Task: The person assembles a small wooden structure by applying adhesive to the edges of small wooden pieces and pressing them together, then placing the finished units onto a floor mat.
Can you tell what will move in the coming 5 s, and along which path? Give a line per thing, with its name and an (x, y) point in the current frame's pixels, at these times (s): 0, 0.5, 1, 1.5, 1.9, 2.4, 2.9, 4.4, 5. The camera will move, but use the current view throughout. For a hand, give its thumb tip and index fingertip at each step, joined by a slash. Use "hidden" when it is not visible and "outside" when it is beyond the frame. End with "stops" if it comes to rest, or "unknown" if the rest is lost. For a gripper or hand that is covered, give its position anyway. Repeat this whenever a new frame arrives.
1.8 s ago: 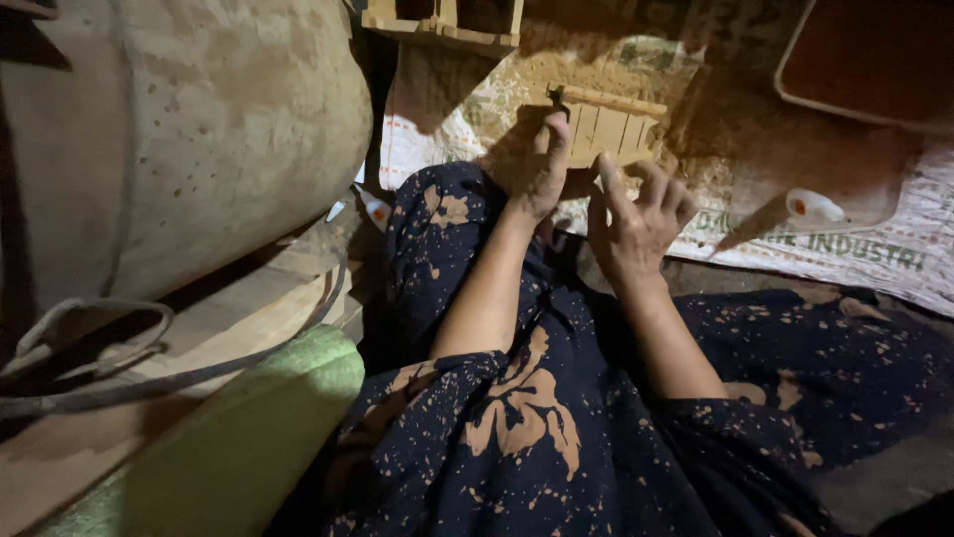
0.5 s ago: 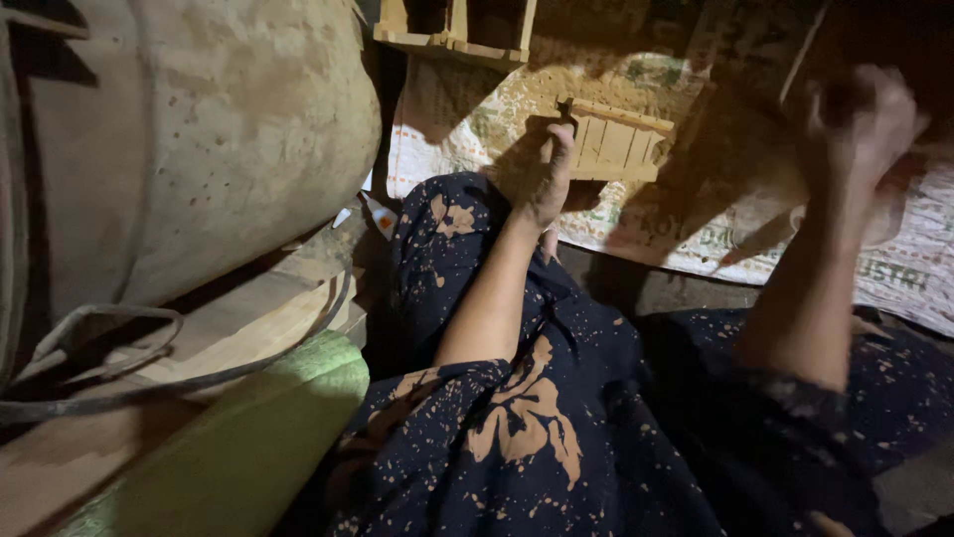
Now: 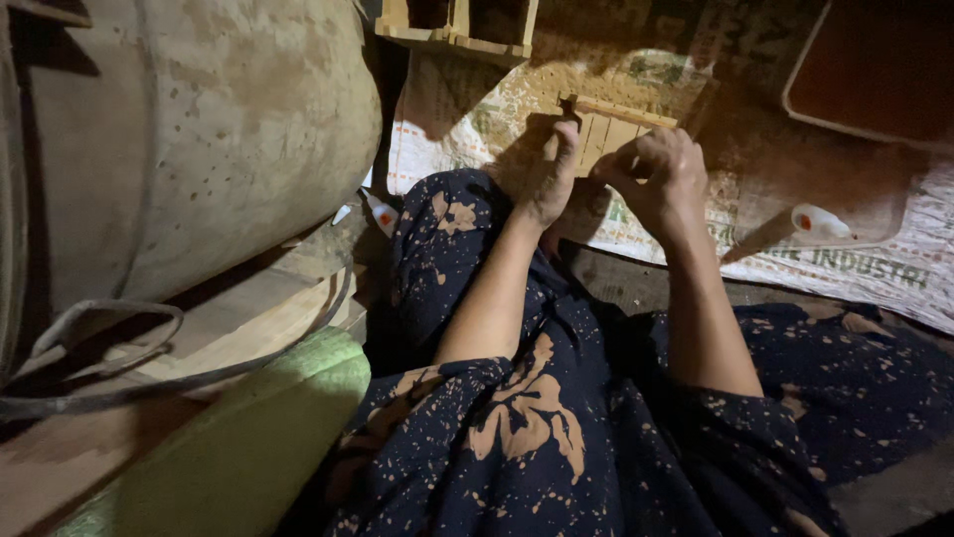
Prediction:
small white glue bottle: (817, 222) (817, 222) (817, 222) (817, 222) (817, 222) (817, 222) (809, 226) (582, 216) (581, 217)
left hand: (569, 124)/(584, 115) (566, 130)/(580, 133) (564, 127)/(578, 118) (575, 129)/(579, 139) (573, 129)/(584, 138) (575, 123)/(579, 127) (559, 125)/(598, 130) (575, 116)/(580, 155) (578, 114)/(585, 151)
right hand: (598, 170)/(616, 172) (659, 123)/(664, 127) (826, 87)/(834, 85) (618, 172)/(608, 175) (635, 189)/(617, 182) (691, 221)/(706, 212) (790, 204)/(811, 200) (601, 205)/(599, 200) (594, 207)/(593, 201)

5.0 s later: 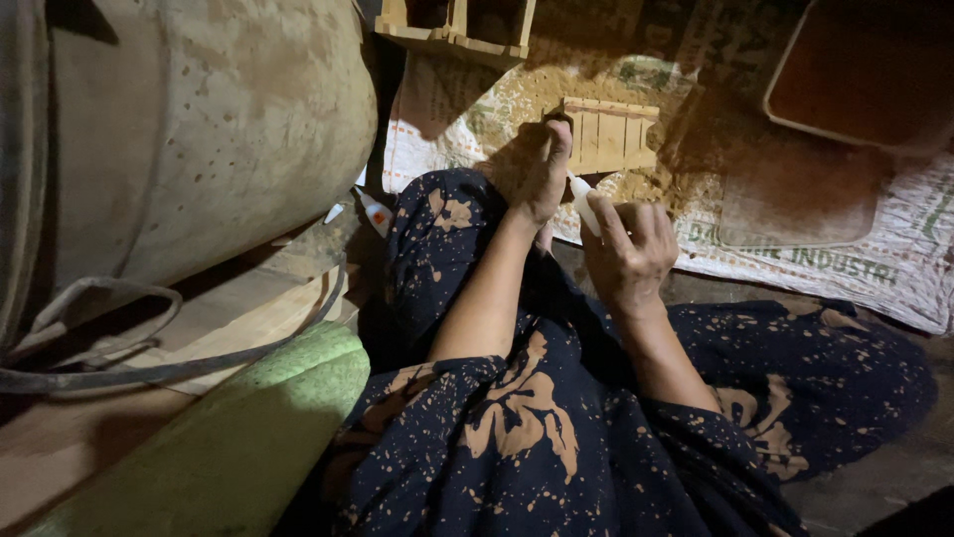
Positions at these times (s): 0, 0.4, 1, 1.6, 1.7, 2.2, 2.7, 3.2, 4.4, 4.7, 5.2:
small grooved wooden box: (605, 136) (605, 137) (606, 138) (605, 137) (606, 137) (606, 137) (604, 137) (601, 138) (603, 143) (636, 141) (615, 149)
small white glue bottle: (587, 206) (587, 206) (589, 205) (607, 202) (609, 202) (624, 202) (639, 199) (656, 197) (809, 204) (792, 212) (808, 214)
left hand: (575, 116)/(579, 153) (568, 118)/(571, 157) (581, 119)/(585, 153) (587, 126)/(587, 150) (588, 127)/(587, 149) (576, 119)/(577, 142) (581, 120)/(584, 145) (571, 125)/(571, 143) (594, 157)/(571, 179) (610, 195)/(599, 196) (600, 192)/(600, 186)
right hand: (591, 204)/(590, 198) (592, 206)/(588, 200) (595, 208)/(590, 201) (617, 209)/(609, 204) (622, 207)/(613, 202) (630, 205)/(628, 201) (644, 199)/(641, 198) (655, 198)/(660, 192) (797, 216)/(809, 203) (772, 229)/(790, 206) (853, 259)/(900, 222)

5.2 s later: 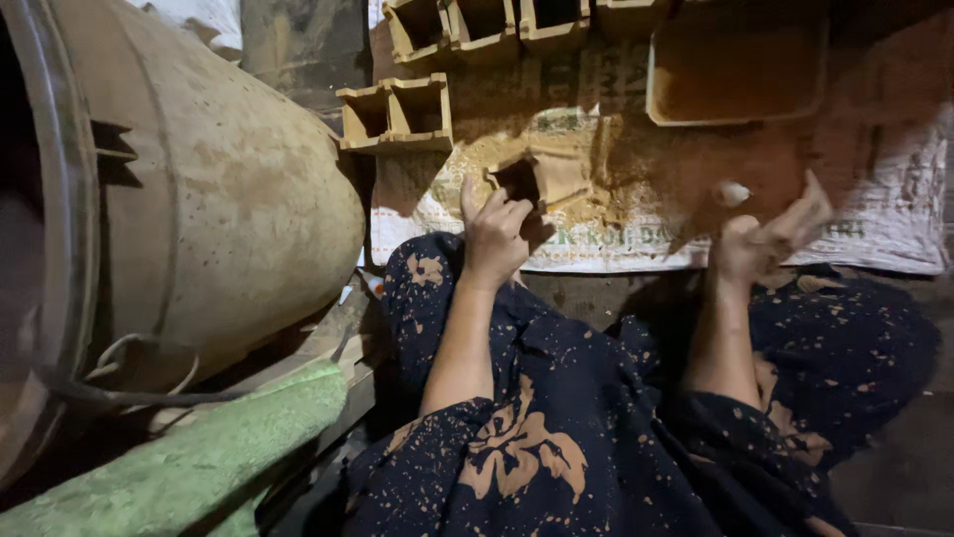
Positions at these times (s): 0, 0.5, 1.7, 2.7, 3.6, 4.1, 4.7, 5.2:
small grooved wooden box: (537, 180) (563, 191) (578, 213) (581, 213) (576, 222) (580, 217) (580, 218) (582, 209)
left hand: (536, 217)/(535, 212) (558, 225)/(521, 169) (553, 256)/(552, 171) (578, 241)/(556, 172) (563, 240)/(572, 180) (577, 233)/(573, 182) (566, 236)/(572, 179) (578, 231)/(557, 174)
right hand: (772, 217)/(803, 174) (694, 105)/(689, 105) (617, 195)/(621, 188) (747, 111)/(746, 120) (590, 194)/(590, 195) (598, 199)/(589, 203) (605, 198)/(588, 196) (688, 100)/(686, 91)

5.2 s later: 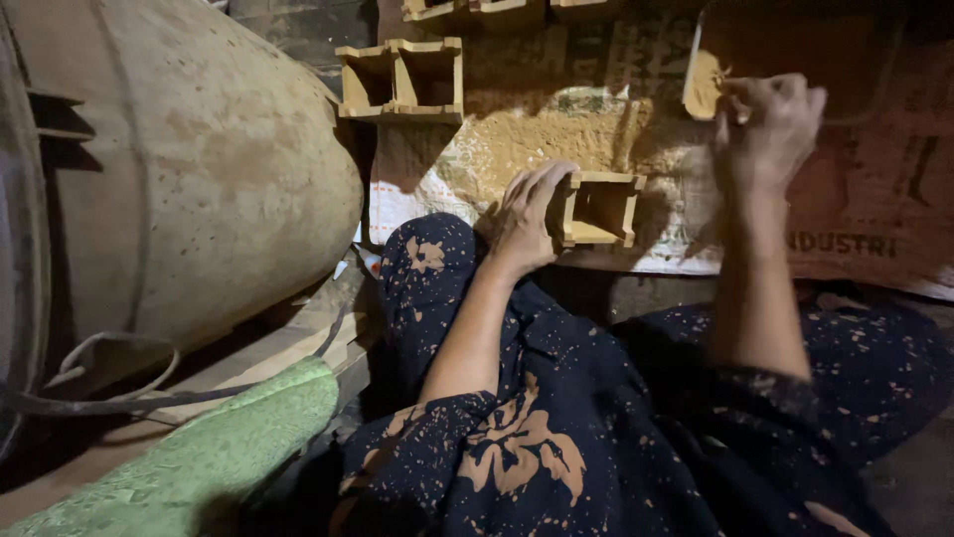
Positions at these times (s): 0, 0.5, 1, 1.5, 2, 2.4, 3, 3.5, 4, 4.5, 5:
small grooved wooden box: (599, 209) (593, 200) (593, 203) (592, 203) (591, 200) (592, 194) (595, 192) (593, 192) (594, 196) (581, 174) (581, 174)
left hand: (593, 232)/(576, 169) (585, 232)/(560, 158) (570, 249)/(568, 160) (570, 249)/(567, 160) (580, 236)/(557, 157) (583, 229)/(557, 153) (575, 238)/(561, 157) (577, 235)/(559, 155) (583, 230)/(557, 155) (586, 212)/(543, 146) (583, 217)/(545, 145)
right hand: (728, 95)/(728, 84) (719, 101)/(711, 105) (635, 182)/(636, 174) (622, 178)/(635, 159) (763, 95)/(760, 91) (733, 107)/(730, 117) (624, 227)/(634, 229) (613, 225)/(629, 207) (772, 100)/(776, 88) (730, 127)/(714, 150) (635, 192)/(634, 201)

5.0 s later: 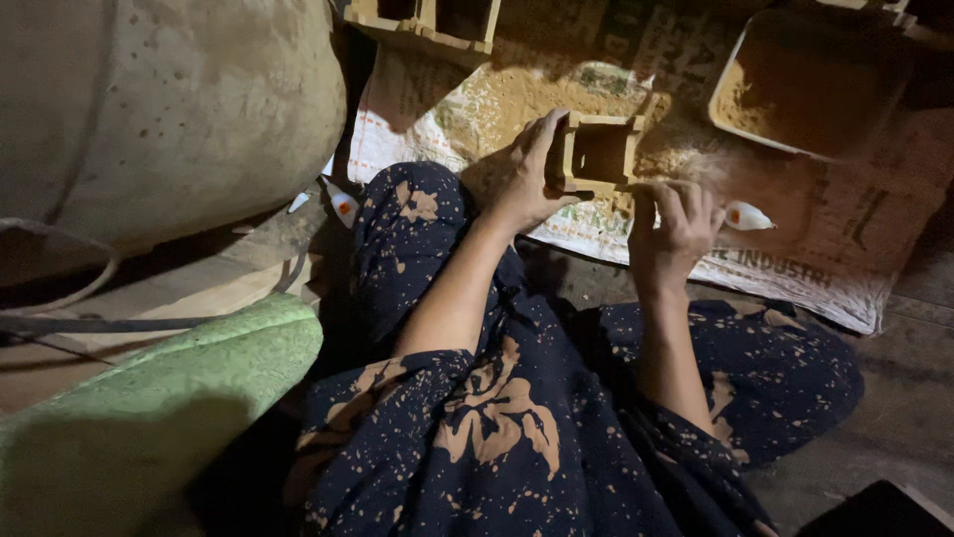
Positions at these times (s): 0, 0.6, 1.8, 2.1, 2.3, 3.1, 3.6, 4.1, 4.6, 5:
right hand: (647, 184)/(645, 192) (651, 207)/(636, 183) (733, 114)/(731, 121) (614, 189)/(611, 189) (599, 185)/(593, 187) (598, 196)/(585, 187) (789, 105)/(784, 100) (763, 116)/(764, 107) (619, 200)/(629, 192) (622, 188)/(636, 175)

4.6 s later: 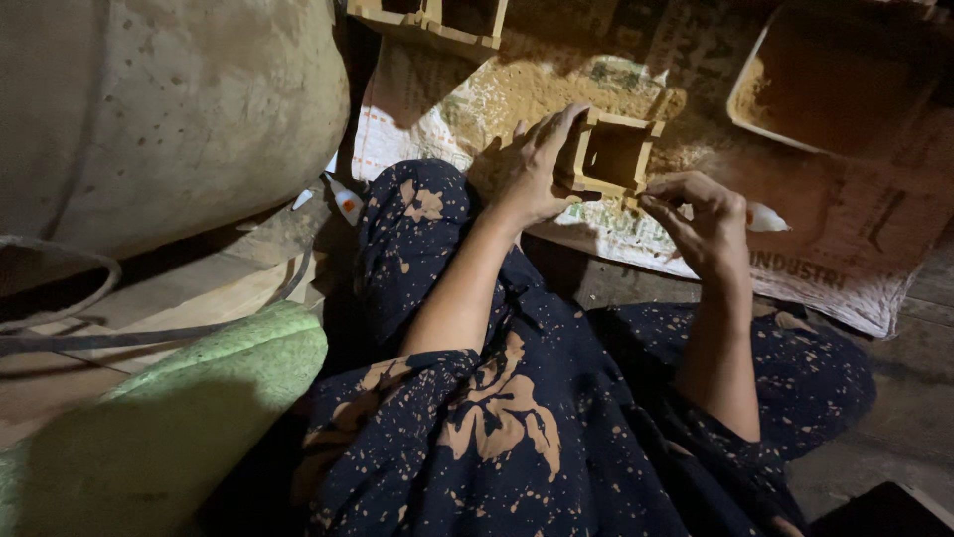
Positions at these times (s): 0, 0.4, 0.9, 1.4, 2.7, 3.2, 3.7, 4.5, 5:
small white glue bottle: (765, 219) (765, 219) (765, 219) (765, 219) (765, 219) (758, 219) (673, 236) (662, 232) (662, 235)
right hand: (631, 200)/(642, 192) (634, 188)/(649, 175) (778, 106)/(765, 95) (702, 149)/(695, 168) (734, 228)/(799, 235) (751, 206)/(768, 190) (668, 232)/(692, 220) (669, 227)/(676, 222) (671, 228)/(673, 225)

